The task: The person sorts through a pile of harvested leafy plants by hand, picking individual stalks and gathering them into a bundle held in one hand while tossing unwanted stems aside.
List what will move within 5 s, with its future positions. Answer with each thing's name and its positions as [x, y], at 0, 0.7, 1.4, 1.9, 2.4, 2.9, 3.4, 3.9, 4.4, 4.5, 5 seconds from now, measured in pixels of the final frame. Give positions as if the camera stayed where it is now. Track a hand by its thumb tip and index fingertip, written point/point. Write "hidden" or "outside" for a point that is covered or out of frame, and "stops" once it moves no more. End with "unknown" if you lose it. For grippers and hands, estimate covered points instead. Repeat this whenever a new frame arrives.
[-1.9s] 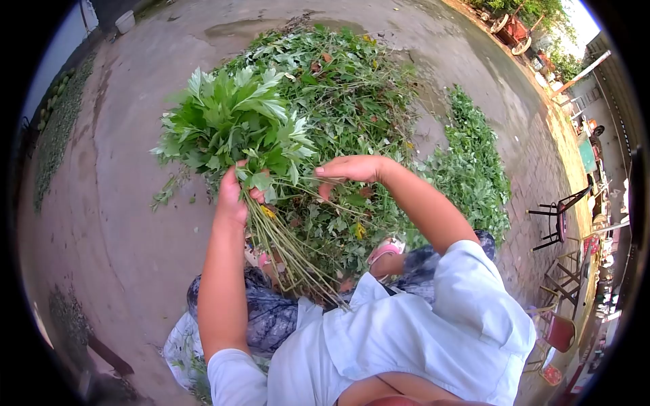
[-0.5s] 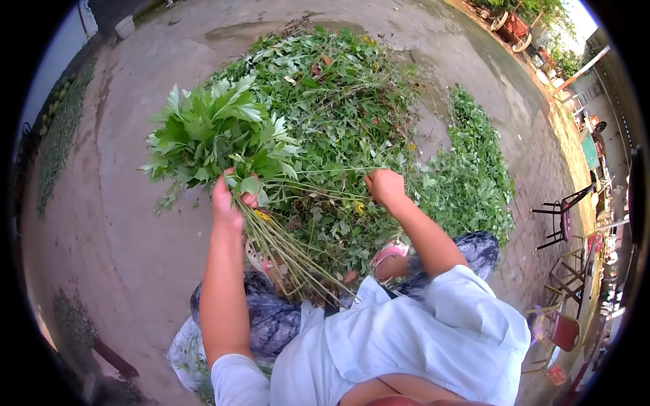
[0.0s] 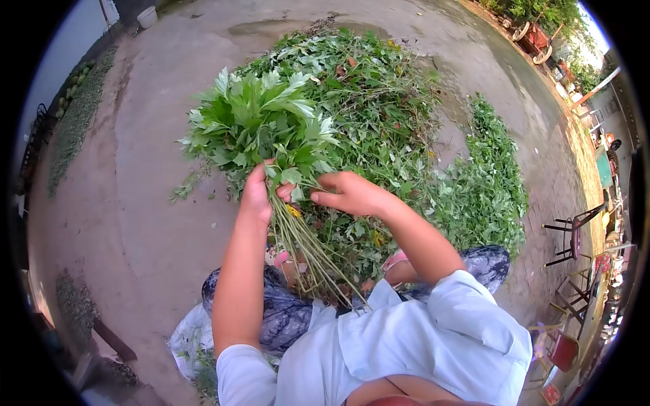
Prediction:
bundle of leafy stalks: [269, 157] [252, 160] [241, 163] [175, 192] [172, 202] [175, 197] [175, 198] [191, 184] [197, 181] [198, 181] [207, 175]
small bunch of leafy stalks: hidden hidden hidden hidden hidden [335, 194] [377, 180] [353, 202] [354, 207] [357, 205] [384, 155]
left hand: [269, 158]/[285, 166] [275, 163]/[280, 161] [251, 166]/[257, 175] [172, 188]/[187, 175] [171, 200]/[184, 188] [176, 197]/[188, 188] [176, 198]/[188, 189] [192, 186]/[206, 180] [201, 182]/[213, 176] [204, 180]/[216, 177] [214, 173]/[227, 170]
right hand: [319, 195]/[322, 184] [288, 169]/[281, 156] [376, 189]/[377, 198] [398, 161]/[400, 158] [391, 162]/[391, 155] [326, 211]/[335, 202] [377, 195]/[379, 190] [357, 216]/[362, 209] [362, 220]/[363, 214] [367, 220]/[368, 216] [375, 165]/[378, 163]

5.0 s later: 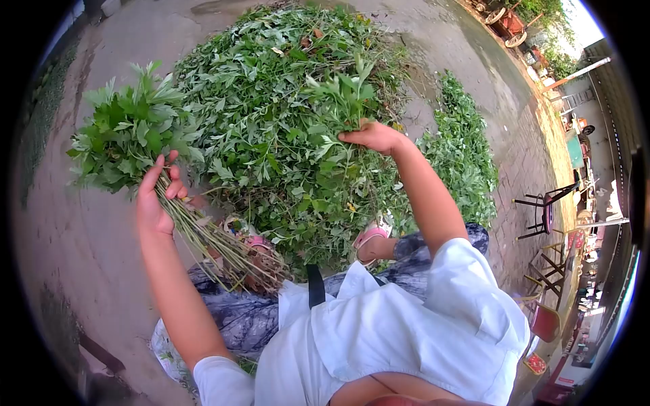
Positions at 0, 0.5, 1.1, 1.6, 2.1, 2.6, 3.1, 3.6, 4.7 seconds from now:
bundle of leafy stalks: [150, 162] [187, 120] [188, 109] [201, 110] [218, 110] [199, 121] [219, 113] [222, 106] [208, 119]
small bunch of leafy stalks: [350, 127] [311, 93] [253, 114] [264, 121] [277, 106] [268, 123] [262, 123] [266, 131] [264, 135]
left hand: [158, 159]/[173, 154] [213, 129]/[232, 130] [203, 107]/[221, 114] [209, 109]/[229, 99] [231, 115]/[254, 110] [204, 115]/[226, 122] [220, 102]/[248, 106] [222, 103]/[252, 110] [205, 108]/[233, 115]
right hand: [341, 138]/[344, 136] [316, 109]/[320, 108] [288, 133]/[284, 115] [290, 159]/[292, 153] [303, 145]/[307, 133] [360, 133]/[364, 130] [286, 155]/[276, 141] [295, 146]/[289, 134] [385, 80]/[358, 79]

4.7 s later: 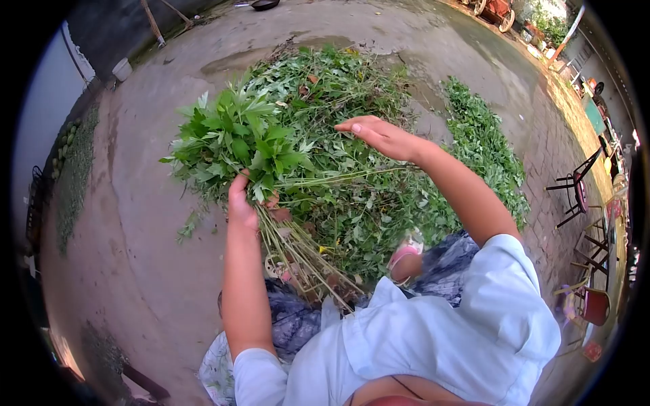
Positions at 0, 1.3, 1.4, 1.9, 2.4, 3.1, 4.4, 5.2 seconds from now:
bundle of leafy stalks: [246, 175] [243, 170] [242, 171] [242, 173] [246, 174] [251, 175] [186, 244] [190, 241]
broad-leaved green stalk: hidden hidden hidden hidden hidden hidden [332, 243] [337, 256]
left hand: [242, 168]/[262, 170] [253, 165]/[265, 163] [255, 170]/[269, 168] [253, 168]/[265, 170] [256, 165]/[264, 168] [257, 177]/[268, 180] [187, 240]/[196, 237] [194, 238]/[202, 232]
right hand: [356, 127]/[342, 128] [303, 155]/[294, 171] [320, 152]/[309, 172] [342, 237]/[358, 226] [331, 243]/[324, 235] [350, 165]/[346, 172] [334, 228]/[336, 231] [345, 254]/[343, 254]

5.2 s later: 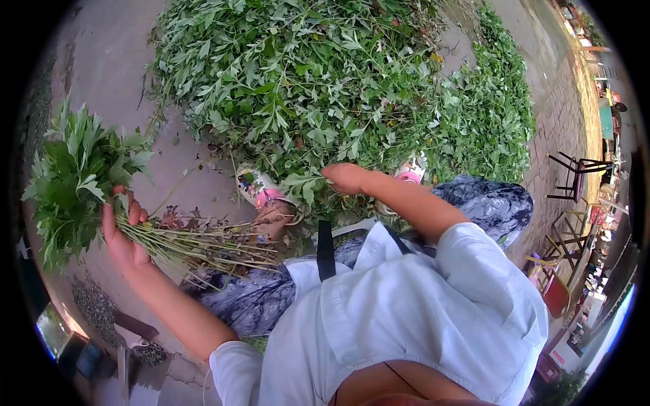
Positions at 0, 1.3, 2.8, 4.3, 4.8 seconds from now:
bundle of leafy stalks: [104, 208] [175, 92] [200, 67] [117, 135] [117, 134]
broad-leaved green stalk: [320, 183] [268, 106] hidden hidden hidden
left hand: [107, 201]/[117, 186] [192, 83]/[200, 105] [220, 82]/[263, 77] [130, 126]/[136, 132] [130, 134]/[138, 141]
right hand: [331, 182]/[327, 180] [323, 115]/[293, 76] [242, 100]/[242, 103] [352, 139]/[352, 136] [322, 147]/[317, 144]

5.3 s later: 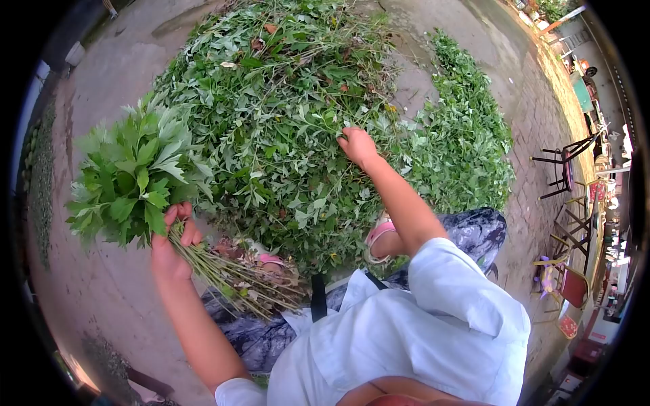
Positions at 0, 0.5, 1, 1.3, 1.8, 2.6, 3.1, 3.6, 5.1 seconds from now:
bundle of leafy stalks: [157, 208] [171, 197] [172, 199] [176, 190] [174, 187] [153, 248] [150, 246] [169, 219] [192, 205]
stalk with pale leafy tip: [330, 130] [327, 158] [423, 94] [386, 125] [317, 167] [259, 184] [166, 216] [223, 188] hidden
left hand: [169, 209]/[176, 211] [184, 199]/[190, 199] [185, 203]/[192, 202] [192, 198]/[196, 197] [191, 196]/[196, 194] [155, 232]/[161, 236] [156, 237]/[164, 232] [184, 219]/[199, 223] [197, 191]/[212, 179]
right hand: [344, 138]/[345, 129] [341, 163]/[339, 156] [410, 102]/[411, 100] [387, 139]/[389, 137] [333, 180]/[332, 169] outside [192, 271]/[185, 272] [244, 206]/[245, 198] [224, 250]/[226, 203]

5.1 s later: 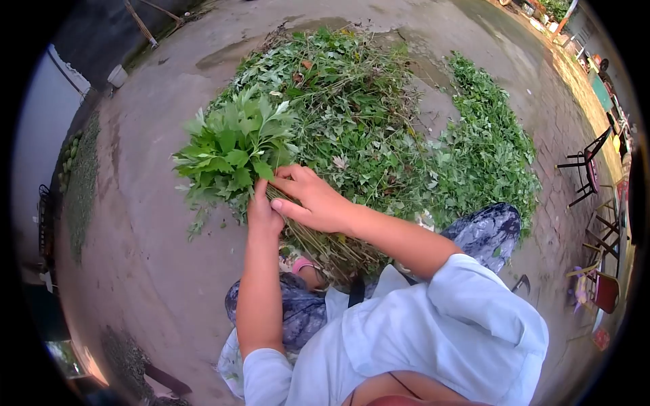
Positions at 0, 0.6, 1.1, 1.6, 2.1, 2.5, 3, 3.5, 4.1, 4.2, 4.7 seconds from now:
bundle of leafy stalks: [256, 178] [226, 178] [214, 189] [181, 218] [173, 224] stops
small green leafy sprig: hidden hidden [406, 105] [315, 225] hidden hidden hidden hidden hidden hidden hidden
feathery green weed stem: hidden hidden hidden hidden hidden hidden [274, 140] [302, 146] [277, 187] [295, 165] [286, 135]
left hand: [259, 172]/[270, 168] [226, 172]/[233, 187] [217, 183]/[221, 196] [180, 210]/[187, 220] [174, 222]/[181, 232] [174, 223]/[182, 233] [176, 222]/[182, 232] stops
right hand: [277, 201]/[281, 175] [388, 179]/[383, 173] [398, 118]/[393, 126] [333, 223]/[333, 215] [312, 111]/[282, 103] [303, 85]/[286, 80] [308, 182]/[295, 145] [328, 137]/[328, 135] [313, 181]/[312, 172] [334, 166]/[333, 160] [307, 122]/[300, 115]

